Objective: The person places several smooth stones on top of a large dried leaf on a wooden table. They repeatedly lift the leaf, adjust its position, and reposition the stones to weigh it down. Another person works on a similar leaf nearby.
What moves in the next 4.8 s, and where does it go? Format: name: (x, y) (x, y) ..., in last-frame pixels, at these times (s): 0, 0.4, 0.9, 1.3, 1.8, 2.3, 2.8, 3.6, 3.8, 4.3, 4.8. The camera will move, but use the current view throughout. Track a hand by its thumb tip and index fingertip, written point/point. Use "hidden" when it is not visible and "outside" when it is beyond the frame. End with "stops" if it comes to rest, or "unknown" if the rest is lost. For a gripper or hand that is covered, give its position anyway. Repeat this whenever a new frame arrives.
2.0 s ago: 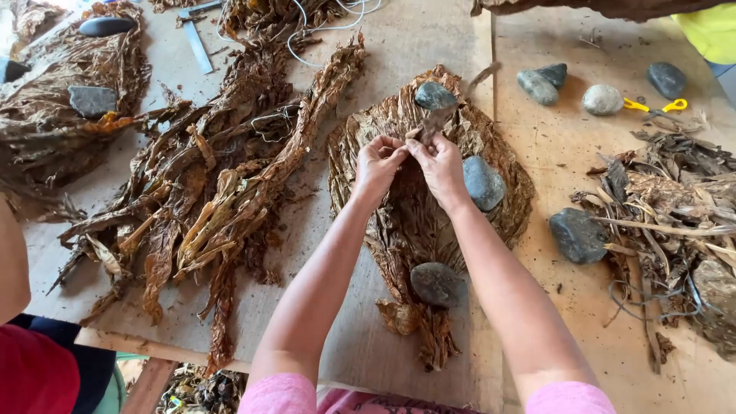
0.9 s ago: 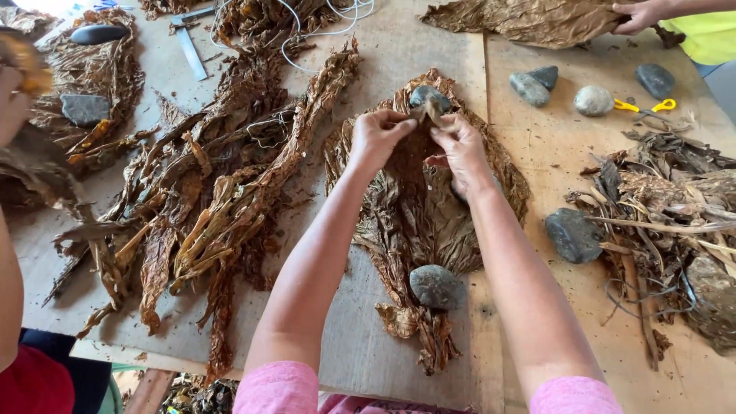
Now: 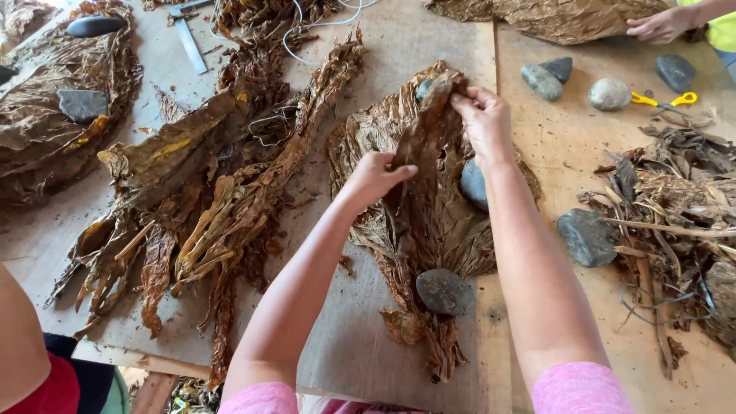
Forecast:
dark grey angular stone: (588, 238) (588, 238) (588, 238) (588, 238) (588, 238) (576, 223) (577, 228) (575, 229) (569, 207) (382, 176) hidden
dark brown dried leaf: (421, 161) (394, 178) (398, 188) (401, 187) (395, 179) stops
left hand: (414, 173)/(407, 174) (369, 172)/(365, 180) (371, 182)/(364, 175) (406, 174)/(392, 141) (408, 192)/(392, 165) (408, 192)/(393, 164) (406, 194)/(391, 164) (405, 193)/(390, 164) (393, 198)/(378, 164) (364, 215)/(336, 172) (431, 173)/(401, 141)
right hand: (455, 97)/(457, 96) (416, 117)/(425, 106) (378, 182)/(391, 147) (396, 179)/(388, 154) (397, 148)/(403, 127) (545, 228)/(576, 203) (557, 230)/(583, 210) (553, 232)/(583, 207) (544, 210)/(565, 193) (372, 179)/(376, 157) (479, 154)/(481, 147)

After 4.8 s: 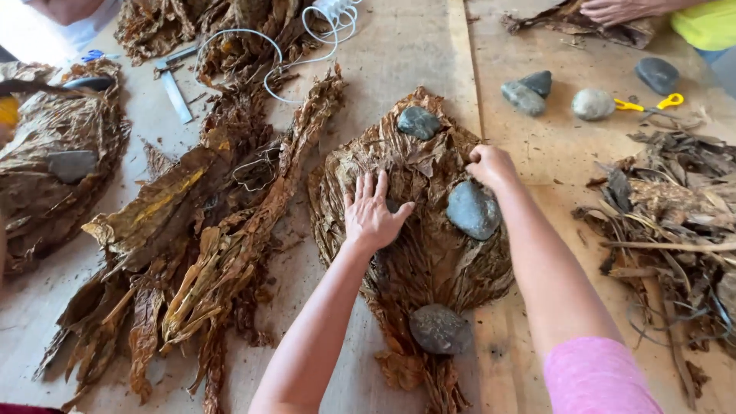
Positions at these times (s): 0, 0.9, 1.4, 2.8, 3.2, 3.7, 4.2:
small dark green stone: (419, 122) (419, 122) (416, 121) (400, 159) stops
left hand: (414, 203)/(381, 172) (410, 204)/(382, 176) (409, 204)/(382, 176) (405, 204)/(382, 180) (404, 205)/(383, 181) (407, 198)/(384, 182) (261, 226)/(250, 202)
right hand: (467, 174)/(468, 166) (411, 159)/(412, 157) (423, 128)/(421, 120) (553, 240)/(554, 226) (565, 257)/(565, 246) (578, 259)/(569, 252) (571, 258)/(566, 252)

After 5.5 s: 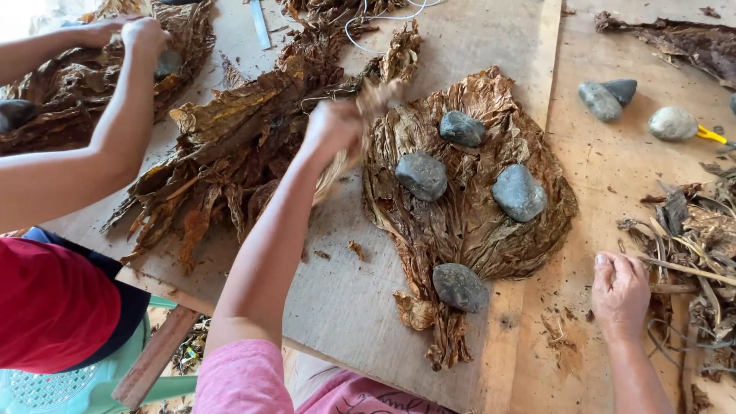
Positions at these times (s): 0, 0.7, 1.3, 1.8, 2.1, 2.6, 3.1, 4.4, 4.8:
long twisted dried leaf: (351, 127) (318, 78) (320, 57) (320, 57) hidden hidden hidden hidden hidden
yellow-streaked dried leaf: (233, 112) (233, 112) (274, 108) (310, 106) (332, 104) (227, 183) stops
crinkled tan dried leaf: hidden hidden hidden hidden hidden (324, 88) (312, 70) (419, 158) (424, 114)
left hand: (351, 130)/(364, 129) (330, 135)/(331, 130) (256, 97)/(206, 71) (246, 53)/(243, 74) (328, 144)/(323, 134) (317, 115)/(302, 100) outside (386, 130)/(386, 144) (406, 158)/(393, 144)
right hand: (603, 261)/(601, 258) (601, 262)/(599, 259) (596, 261)/(595, 258) (606, 257)/(604, 256) (602, 257)/(600, 255) (597, 257)/(595, 254) (595, 251)/(594, 250) (438, 180)/(466, 154) (445, 102)/(444, 90)

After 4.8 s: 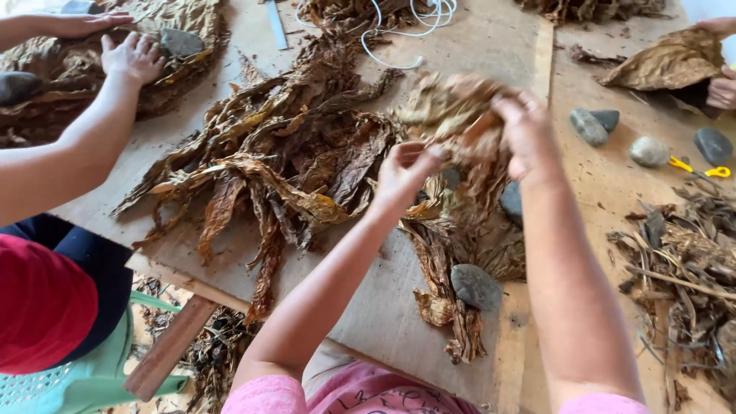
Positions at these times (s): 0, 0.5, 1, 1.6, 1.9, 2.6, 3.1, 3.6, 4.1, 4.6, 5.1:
bunch of crumpled dried leaves: (282, 149) (282, 149) (282, 149) (282, 149) (282, 149) (282, 140) (279, 100) (282, 49) (280, 100) (344, 99) (344, 99)
crinkled tan dried leaf: (460, 121) (467, 42) (340, 124) (370, 117) (372, 64) (333, 119) hidden hidden hidden hidden hidden
left hand: (445, 159)/(426, 146) (397, 66)/(385, 58) (315, 185)/(307, 148) (342, 167)/(333, 109) (290, 74)/(284, 73) (262, 130)/(223, 137) (300, 104)/(265, 65) (307, 108)/(313, 50) (315, 168)/(309, 150) (306, 78)/(307, 77) (329, 1)/outside
right hand: (489, 110)/(486, 99) (539, 7)/outside (378, 187)/(373, 168) (420, 83)/(415, 83) (463, 19)/outside (328, 118)/(355, 126) (312, 97)/(291, 106) (323, 97)/(317, 106) (546, 227)/(538, 214) (589, 269)/(585, 262) (582, 268)/(582, 262)

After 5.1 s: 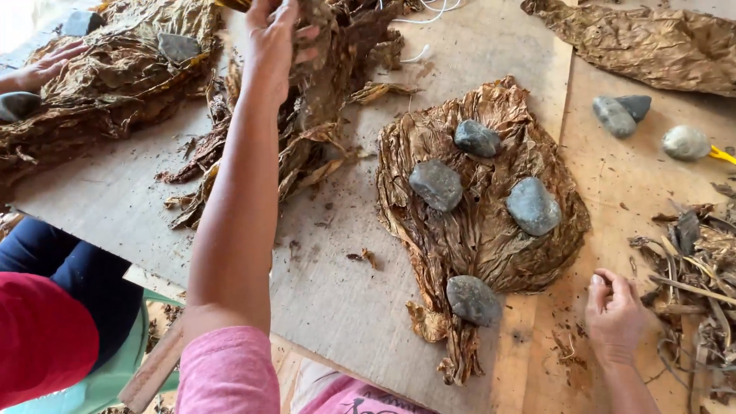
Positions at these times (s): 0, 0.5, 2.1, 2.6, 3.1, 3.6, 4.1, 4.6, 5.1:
broad olive-brown dried leaf: hidden hidden hidden hidden hidden (358, 95) (317, 30) (320, 39) (456, 74)
left hand: (302, 4)/outside (336, 127)/(305, 113) (310, 1)/(310, 9) unknown
right hand: (598, 281)/(599, 274) (594, 283)/(593, 275) (595, 283)/(594, 277) (596, 283)/(594, 278) (597, 282)/(595, 277) (595, 280)/(592, 275) (597, 282)/(595, 277) (597, 282)/(595, 278) (573, 205)/(587, 188)

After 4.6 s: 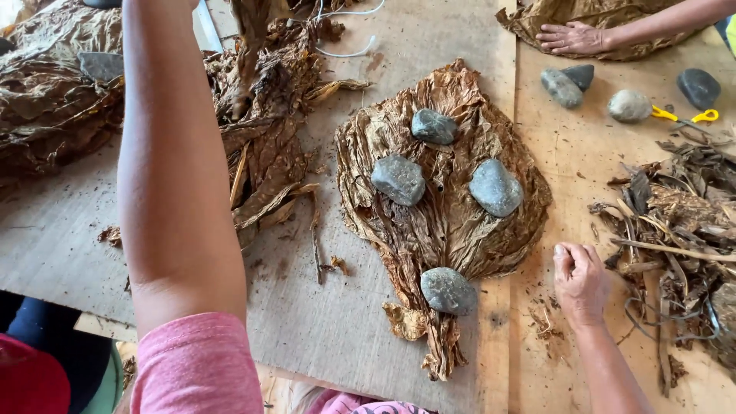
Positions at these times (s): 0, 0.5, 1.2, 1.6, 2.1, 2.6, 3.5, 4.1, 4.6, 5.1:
broad olive-brown dried leaf: (247, 40) (393, 64) (392, 137) (474, 179) (527, 167) (561, 189) (465, 162) (478, 178) (487, 140) (538, 98)
left hand: outside outside (337, 114)/(323, 89) (488, 123)/(507, 85) (468, 160)/(489, 94) (474, 166)/(479, 121) (398, 148)/(399, 139) (464, 172)/(455, 208) (461, 144)/(454, 144) (460, 47)/(455, 64)
right hand: (563, 251)/(561, 247) (526, 184)/(538, 164) (479, 198)/(473, 195) (519, 246)/(502, 216) (593, 157)/(593, 153) (657, 163)/(665, 162) (435, 225)/(473, 213) (491, 198)/(492, 194) (506, 148)/(503, 155) (584, 77)/(555, 85)

